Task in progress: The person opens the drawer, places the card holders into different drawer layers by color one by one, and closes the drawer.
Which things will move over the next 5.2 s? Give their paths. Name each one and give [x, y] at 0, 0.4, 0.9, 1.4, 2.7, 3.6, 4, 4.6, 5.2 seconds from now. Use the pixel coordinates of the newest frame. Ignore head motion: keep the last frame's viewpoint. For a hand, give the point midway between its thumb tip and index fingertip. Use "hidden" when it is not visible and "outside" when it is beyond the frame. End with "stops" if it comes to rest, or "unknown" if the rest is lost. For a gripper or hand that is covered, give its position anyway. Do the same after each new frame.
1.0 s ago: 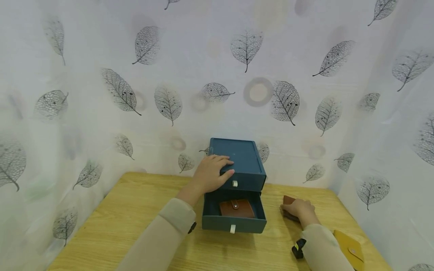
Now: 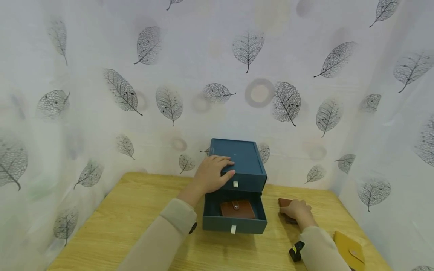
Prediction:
brown leather card holder: [286, 207] [285, 206] [286, 202] [287, 198] [287, 184] [272, 183] [262, 187] [251, 195] [245, 199]
right hand: [287, 210] [286, 209] [285, 205] [285, 200] [287, 181] [271, 181] [260, 186] [248, 195] [243, 202]

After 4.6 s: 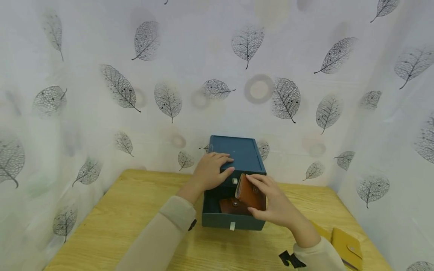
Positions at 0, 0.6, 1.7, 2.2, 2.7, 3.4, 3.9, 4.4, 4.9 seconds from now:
brown leather card holder: [250, 193] [245, 197] [241, 202] [238, 204] [241, 202] stops
right hand: [247, 192] [242, 199] [237, 204] [240, 202] [242, 201] [245, 206] [247, 211] [245, 224] [239, 232]

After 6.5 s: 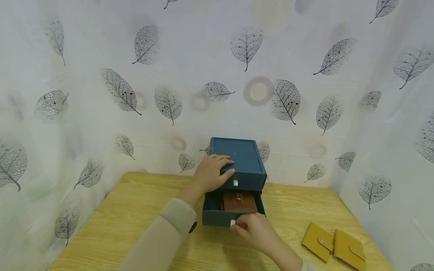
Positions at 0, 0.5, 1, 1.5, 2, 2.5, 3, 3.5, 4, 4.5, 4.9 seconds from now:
blue drawer with white tab: [233, 213] [233, 206] [232, 202] [232, 198] stops
right hand: [231, 231] [231, 219] [231, 211] [231, 204] [230, 203] [231, 203] [232, 208] [234, 214] [234, 216] stops

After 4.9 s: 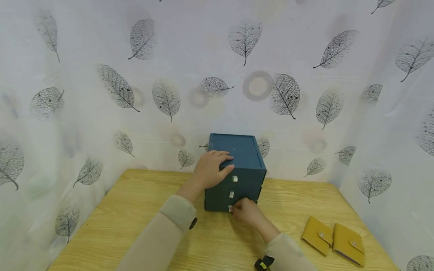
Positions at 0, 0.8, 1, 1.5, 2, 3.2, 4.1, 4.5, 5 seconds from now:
blue drawer with white tab: [231, 206] [231, 206] [230, 206] [230, 209] [230, 211] [230, 219] stops
right hand: [231, 213] [231, 214] [231, 214] [231, 218] [231, 222] [232, 237] [232, 242] [235, 241] [251, 235]

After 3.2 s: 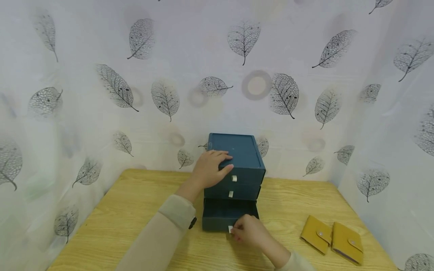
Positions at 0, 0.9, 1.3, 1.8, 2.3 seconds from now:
right hand: [231, 236] [232, 241] [235, 240] [250, 234] [272, 221]

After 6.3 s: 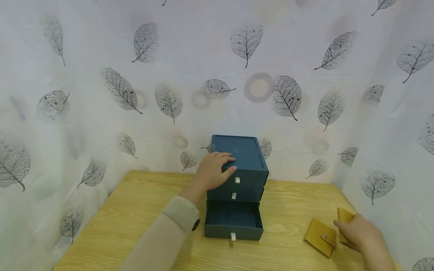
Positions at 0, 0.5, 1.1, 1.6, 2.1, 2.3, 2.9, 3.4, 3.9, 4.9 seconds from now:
yellow card holder: [347, 226] [340, 213] [330, 202] [316, 196] [298, 193] [293, 192] [274, 195] [262, 199] [256, 204] [249, 211]
right hand: [347, 223] [339, 207] [331, 195] [316, 189] [299, 187] [292, 188] [273, 192] [259, 198] [253, 204] [244, 213]

